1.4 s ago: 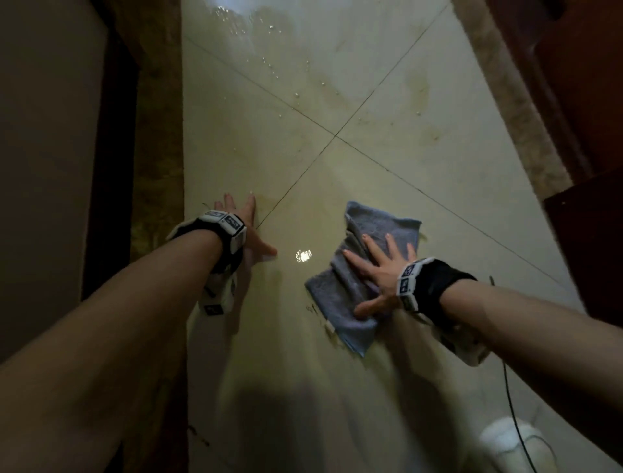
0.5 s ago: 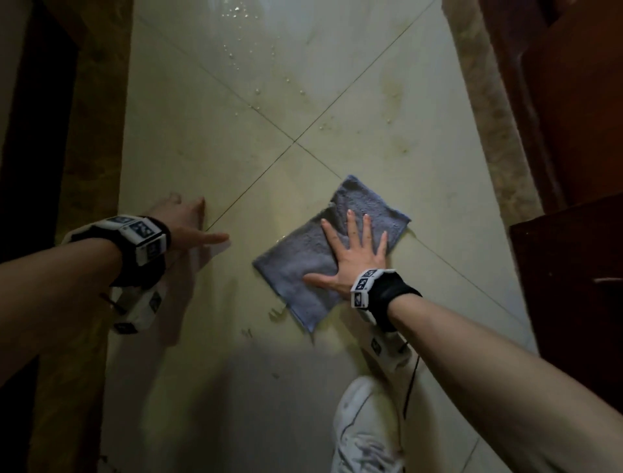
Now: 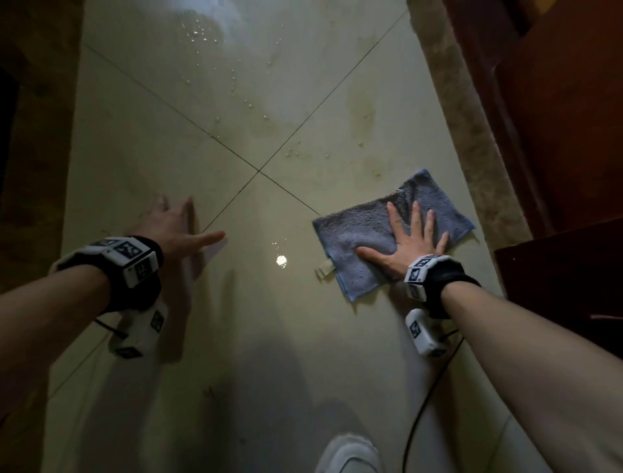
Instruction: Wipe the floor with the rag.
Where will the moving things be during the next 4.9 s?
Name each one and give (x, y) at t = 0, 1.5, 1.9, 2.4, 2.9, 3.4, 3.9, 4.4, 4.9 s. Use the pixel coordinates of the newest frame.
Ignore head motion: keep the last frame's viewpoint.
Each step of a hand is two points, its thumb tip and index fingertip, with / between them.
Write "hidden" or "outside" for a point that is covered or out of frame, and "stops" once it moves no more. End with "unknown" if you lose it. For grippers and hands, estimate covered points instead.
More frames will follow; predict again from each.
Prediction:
blue-gray rag: (392, 235) (205, 325) (160, 339) (170, 328) (132, 329) (149, 293) (147, 259) (140, 297) (129, 347)
left hand: (223, 234)/(186, 195) (105, 361)/(89, 268) (112, 362)/(102, 278) (128, 340)/(136, 293) (104, 360)/(86, 310) (107, 332)/(96, 280) (118, 293)/(96, 244) (100, 344)/(87, 284) (80, 354)/(85, 324)
right hand: (358, 248)/(392, 204) (190, 384)/(163, 301) (151, 380)/(139, 305) (176, 409)/(151, 348) (147, 383)/(174, 340) (158, 334)/(160, 283) (157, 290)/(153, 243) (151, 337)/(135, 294) (96, 402)/(93, 346)

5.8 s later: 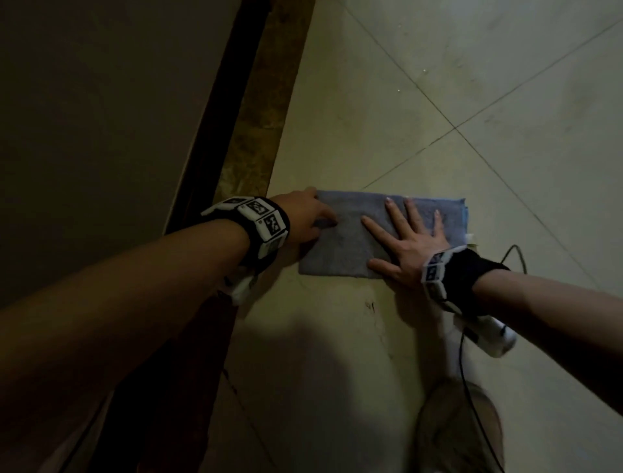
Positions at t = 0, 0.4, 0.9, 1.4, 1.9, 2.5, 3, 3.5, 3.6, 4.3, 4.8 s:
blue-gray rag: (384, 236) (386, 291) (326, 273) (337, 234) (357, 183) (361, 120) (362, 106) (361, 106) (361, 108) (380, 72) (427, 108)
left hand: (321, 232)/(335, 222) (325, 296)/(328, 288) (279, 265)/(268, 258) (295, 221)/(300, 210) (305, 199)/(303, 176) (296, 155)/(278, 157) (296, 80)/(271, 89) (332, 35)/(315, 31) (329, 33)/(315, 30) (346, 58)/(335, 53) (396, 106)/(391, 106)
right hand: (368, 261)/(366, 217) (378, 328)/(362, 281) (301, 297)/(298, 250) (296, 257)/(317, 215) (318, 188)/(336, 157) (320, 127)/(339, 99) (334, 109)/(346, 104) (317, 111)/(333, 78) (316, 116)/(328, 83) (335, 77)/(354, 49) (382, 122)/(400, 87)

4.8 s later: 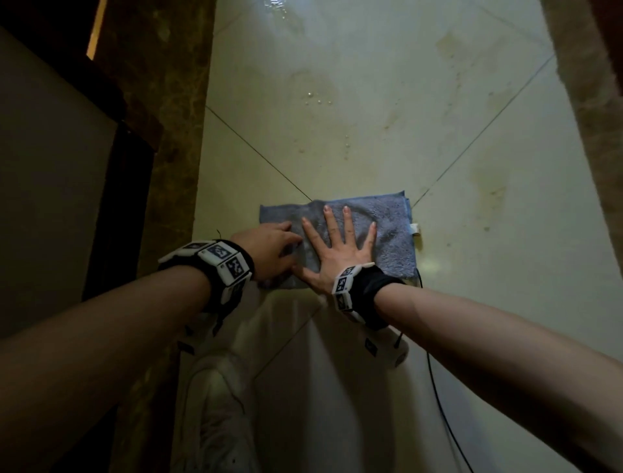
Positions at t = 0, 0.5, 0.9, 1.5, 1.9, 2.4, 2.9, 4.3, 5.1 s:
blue-gray rag: (337, 243) (382, 285) (385, 290) (392, 294) (402, 257) (407, 214) (464, 284) (478, 190) (476, 202)
left hand: (299, 256)/(298, 247) (336, 286)/(344, 273) (343, 291)/(350, 274) (351, 293)/(362, 269) (353, 245)/(356, 224) (358, 226)/(359, 194) (398, 282)/(402, 264) (433, 231)/(446, 198) (422, 245)/(418, 222)
right hand: (292, 265)/(306, 218) (343, 314)/(356, 257) (374, 314)/(393, 262) (361, 309)/(397, 260) (368, 269)/(404, 223) (373, 224)/(412, 184) (432, 301)/(467, 251) (427, 205)/(478, 167) (428, 219)/(476, 183)

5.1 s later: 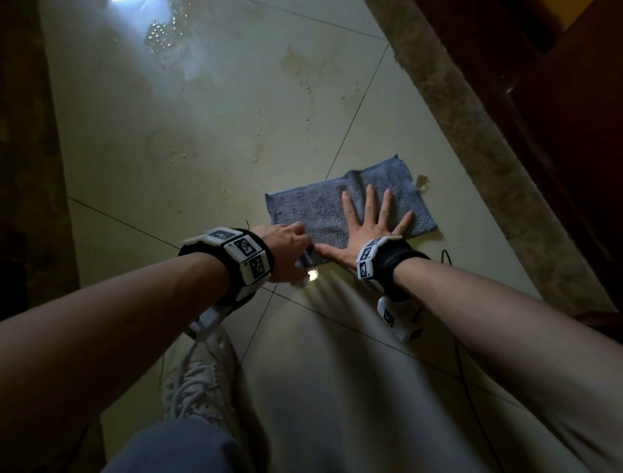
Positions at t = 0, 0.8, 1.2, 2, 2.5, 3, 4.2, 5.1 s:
blue-gray rag: (350, 213) (341, 174) (331, 119) (327, 109) (329, 110) (332, 108) (287, 44) (272, 102)
left hand: (312, 272)/(308, 247) (307, 209)/(319, 168) (299, 150)/(310, 115) (289, 137)/(312, 121) (297, 110)/(309, 109) (277, 108)/(293, 108) (187, 59)/(192, 56) (164, 52)/(167, 64)
right hand: (313, 244)/(349, 192) (316, 186)/(354, 145) (306, 130)/(346, 96) (313, 107)/(339, 83) (326, 126)/(347, 95) (304, 129)/(331, 87) (261, 44)/(285, 9) (245, 137)/(264, 113)

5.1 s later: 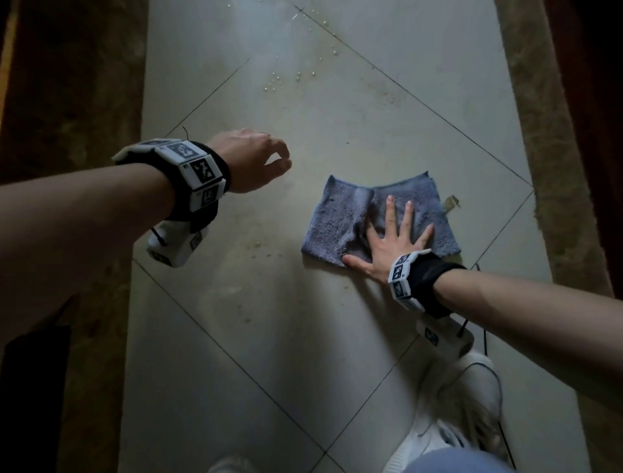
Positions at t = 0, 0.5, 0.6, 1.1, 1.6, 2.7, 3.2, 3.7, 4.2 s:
blue-gray rag: (382, 223) (335, 283) (320, 297) (256, 249) (227, 206) (258, 228) (266, 205) (236, 238) (231, 236)
left hand: (292, 160)/(285, 160) (246, 169)/(247, 169) (239, 175)/(240, 175) (161, 192)/(159, 187) (111, 208)/(111, 205) (153, 212)/(156, 196) (167, 222)/(172, 204) (173, 225)/(177, 205) (205, 234)/(203, 237)
right hand: (342, 258)/(365, 221) (313, 334)/(316, 283) (307, 350)/(301, 295) (238, 309)/(227, 237) (199, 237)/(202, 186) (258, 252)/(248, 196) (258, 238)/(258, 189) (216, 284)/(220, 234) (245, 259)/(212, 235)

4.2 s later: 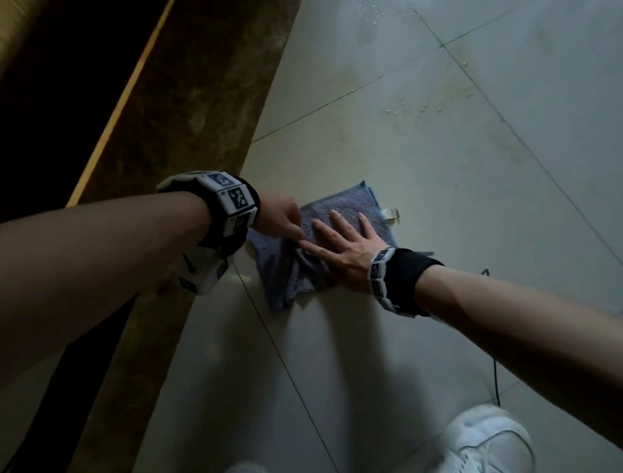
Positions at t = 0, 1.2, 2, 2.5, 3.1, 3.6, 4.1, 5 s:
blue-gray rag: (321, 244) (307, 169) (312, 163) (329, 117) (350, 81) (371, 141) (399, 161) (437, 67)
left hand: (302, 235)/(294, 235) (254, 190)/(261, 167) (292, 177)/(289, 149) (309, 142)/(308, 102) (334, 108)/(331, 68) (344, 161)/(349, 126) (376, 158)/(372, 153) (424, 82)/(425, 47)
right hand: (325, 269)/(302, 236) (353, 199)/(346, 159) (298, 190)/(302, 163) (306, 154)/(322, 118) (333, 112)/(345, 87) (357, 174)/(366, 145) (396, 181)/(402, 156) (420, 85)/(440, 57)

